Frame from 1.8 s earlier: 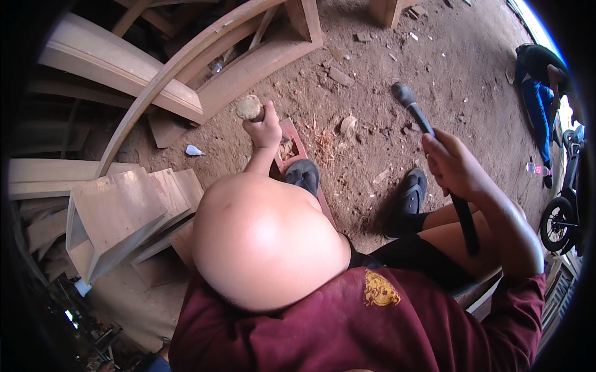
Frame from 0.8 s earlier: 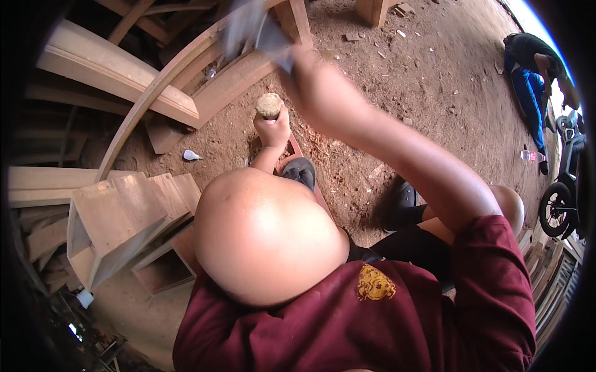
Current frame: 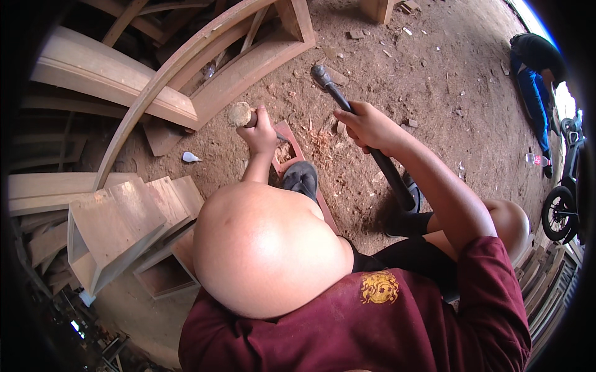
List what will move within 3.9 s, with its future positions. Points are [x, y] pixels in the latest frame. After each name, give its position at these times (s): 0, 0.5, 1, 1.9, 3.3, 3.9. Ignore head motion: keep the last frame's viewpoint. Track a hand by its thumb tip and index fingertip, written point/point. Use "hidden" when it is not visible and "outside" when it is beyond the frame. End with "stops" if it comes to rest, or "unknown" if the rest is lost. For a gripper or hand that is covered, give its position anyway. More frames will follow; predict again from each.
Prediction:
ball-peen hammer with black handle: [351, 113] [348, 53] [355, 63] [344, 68] [330, 113] [524, 159]
wood chisel with mushroomed wooden handle: [254, 122] [271, 115] [253, 117] [266, 118] [285, 122] [256, 110]
left hand: [261, 107]/[266, 118] [280, 101]/[280, 104] [262, 100]/[267, 115] [273, 100]/[278, 110] [294, 108]/[292, 107] [261, 101]/[258, 115]
right hand: [335, 113]/[345, 125] [325, 60]/[330, 65] [337, 70]/[335, 74] [322, 71]/[330, 71] [319, 108]/[329, 104] [525, 108]/[524, 118]

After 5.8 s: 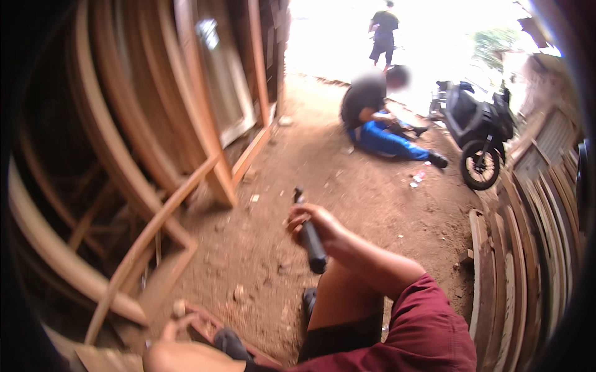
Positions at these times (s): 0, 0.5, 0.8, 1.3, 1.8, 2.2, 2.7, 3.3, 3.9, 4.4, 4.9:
ball-peen hammer with black handle: [306, 228] [311, 235] [304, 232] [302, 235] [304, 236] [302, 236] [305, 235] [293, 242] [263, 275] stops
wood chisel with mushroomed wooden handle: [188, 318] [183, 326] [179, 319] [181, 313] [182, 312] [185, 305] [178, 311] [185, 308] [180, 318] [182, 315] [182, 313]
left hand: [185, 287]/[188, 290] [183, 317]/[187, 321] [179, 311]/[184, 315] [183, 307]/[188, 311] [173, 317]/[188, 309] [171, 312]/[190, 305] [175, 302]/[183, 309] [186, 297]/[190, 303] [179, 307]/[183, 313] [183, 305]/[186, 311] [184, 302]/[187, 309]
right hand: [297, 204]/[299, 209] [300, 221]/[285, 231] [296, 218]/[281, 228] [292, 223]/[279, 232] [295, 223]/[284, 231] [293, 223]/[281, 233] [298, 222]/[286, 232] [285, 240]/[280, 238] [256, 282]/[254, 274] [253, 277]/[251, 272] [255, 275]/[254, 269]

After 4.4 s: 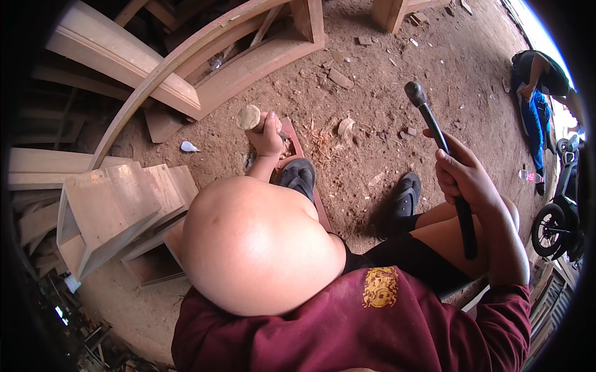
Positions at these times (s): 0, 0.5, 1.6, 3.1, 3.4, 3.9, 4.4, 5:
ball-peen hammer with black handle: [444, 151] [448, 149] [434, 100] [438, 96] [317, 115] [317, 103] [317, 103] [390, 113]
wood chisel with mushroomed wooden handle: [261, 126] [263, 123] [277, 119] [266, 114] [277, 114] stops
left hand: [270, 113]/[270, 122] [275, 108]/[274, 120] [291, 106]/[290, 110] [282, 100]/[282, 111] [290, 102]/[291, 109] [291, 100]/[291, 110] [290, 102]/[292, 115] [296, 102]/[294, 113]
right hand: [440, 151]/[427, 135] [444, 150]/[432, 133] [435, 104]/[415, 91] [421, 28]/[410, 55] [308, 110]/[324, 107] [304, 102]/[320, 103] [305, 106]/[319, 102] [374, 118]/[387, 131]

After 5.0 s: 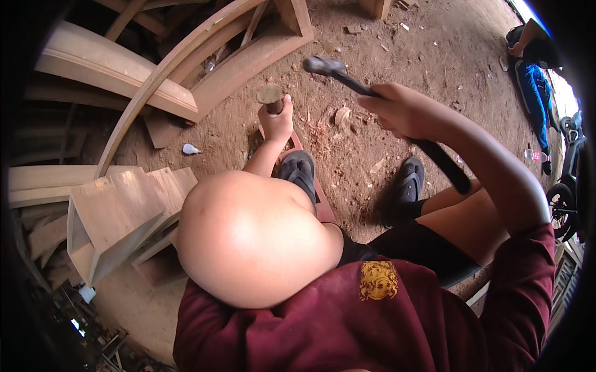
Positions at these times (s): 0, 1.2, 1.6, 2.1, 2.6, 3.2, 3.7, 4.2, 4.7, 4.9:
ball-peen hammer with black handle: [377, 96] [425, 84] [404, 96] [273, 32] [340, 85] [284, 66] [420, 80] [414, 77] [301, 104] [284, 30]
wood chisel with mushroomed wooden handle: [275, 108] [270, 110] [257, 112] [266, 110] [259, 111] [268, 107] [248, 107] [262, 108] [271, 112] [279, 112]
left hand: [288, 95]/[288, 106] [275, 96]/[277, 108] [266, 98]/[269, 108] [275, 98]/[277, 104] [272, 98]/[273, 108] [284, 99]/[283, 109] [260, 91]/[256, 100] [275, 96]/[276, 107] [280, 98]/[280, 104] [290, 101]/[288, 106]
right hand: [362, 102]/[376, 114] [421, 80]/[421, 103] outside/[327, 5] [246, 49]/[261, 44] [212, 5]/outside [285, 70]/[293, 64] [410, 80]/[418, 98] [407, 79]/[414, 102] [295, 105]/[306, 94] [268, 53]/[287, 49]

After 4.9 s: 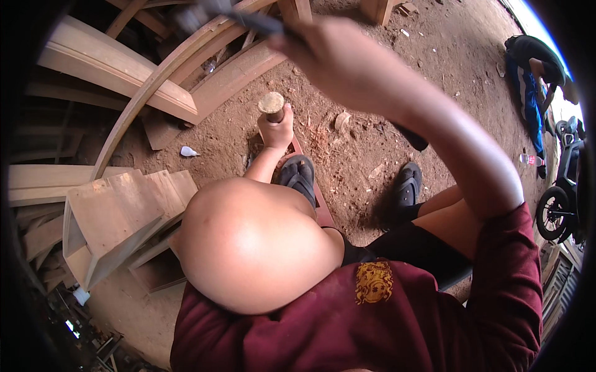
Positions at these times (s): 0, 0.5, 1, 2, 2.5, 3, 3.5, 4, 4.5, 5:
ball-peen hammer with black handle: [287, 33] [369, 100] [407, 96] [306, 104] [334, 35] [290, 70] [285, 64] [292, 78] [300, 50] [448, 109]
wood chisel with mushroomed wooden handle: [276, 116] [255, 113] [245, 122] [269, 120] [251, 123] [261, 121] [260, 119] [264, 119] [266, 122] [251, 106]
left hand: [287, 105]/[284, 111] [267, 102]/[266, 110] [257, 107]/[255, 117] [283, 115]/[282, 118] [260, 109]/[260, 120] [273, 110]/[273, 116] [273, 109]/[272, 117] [277, 109]/[275, 116] [278, 111]/[277, 122] [256, 91]/[253, 102]
right hand: [270, 58]/[288, 53] [352, 102]/[365, 118] [402, 97]/[411, 118] [300, 111]/[314, 111] [319, 38]/[328, 61] [283, 83]/[297, 73] [281, 77]/[291, 67] [288, 85]/[296, 73] [287, 84]/[295, 74] [439, 104]/[442, 125]

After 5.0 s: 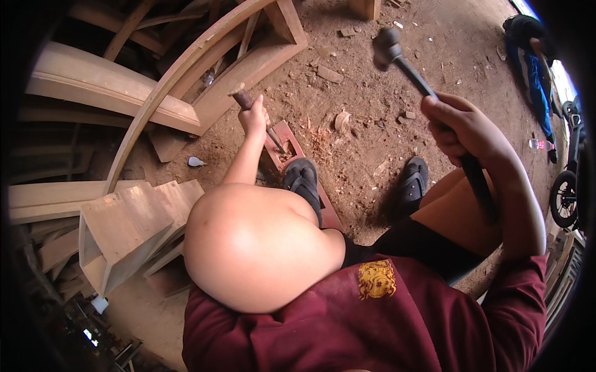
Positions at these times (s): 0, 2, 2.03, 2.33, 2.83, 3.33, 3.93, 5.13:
ball-peen hammer with black handle: [435, 100] [262, 82] [271, 106] [238, 57] [244, 63] [370, 124] [398, 106] [259, 105]
wood chisel with mushroomed wooden handle: [255, 113] [260, 129] [258, 128] [259, 132] [260, 133] [251, 121] [243, 133] [255, 128]
left hand: [259, 99]/[257, 110] [272, 117]/[273, 126] [271, 118]/[273, 127] [271, 120]/[267, 122] [271, 123]/[272, 132] [264, 112]/[264, 121] [253, 118]/[251, 126] [267, 116]/[268, 123]
right hand: [425, 96]/[431, 117] [249, 97]/[264, 85] [271, 116]/[285, 108] [211, 80]/[232, 76] [226, 90]/[248, 83] [355, 132]/[372, 140] [387, 107]/[395, 124] [256, 109]/[271, 98]

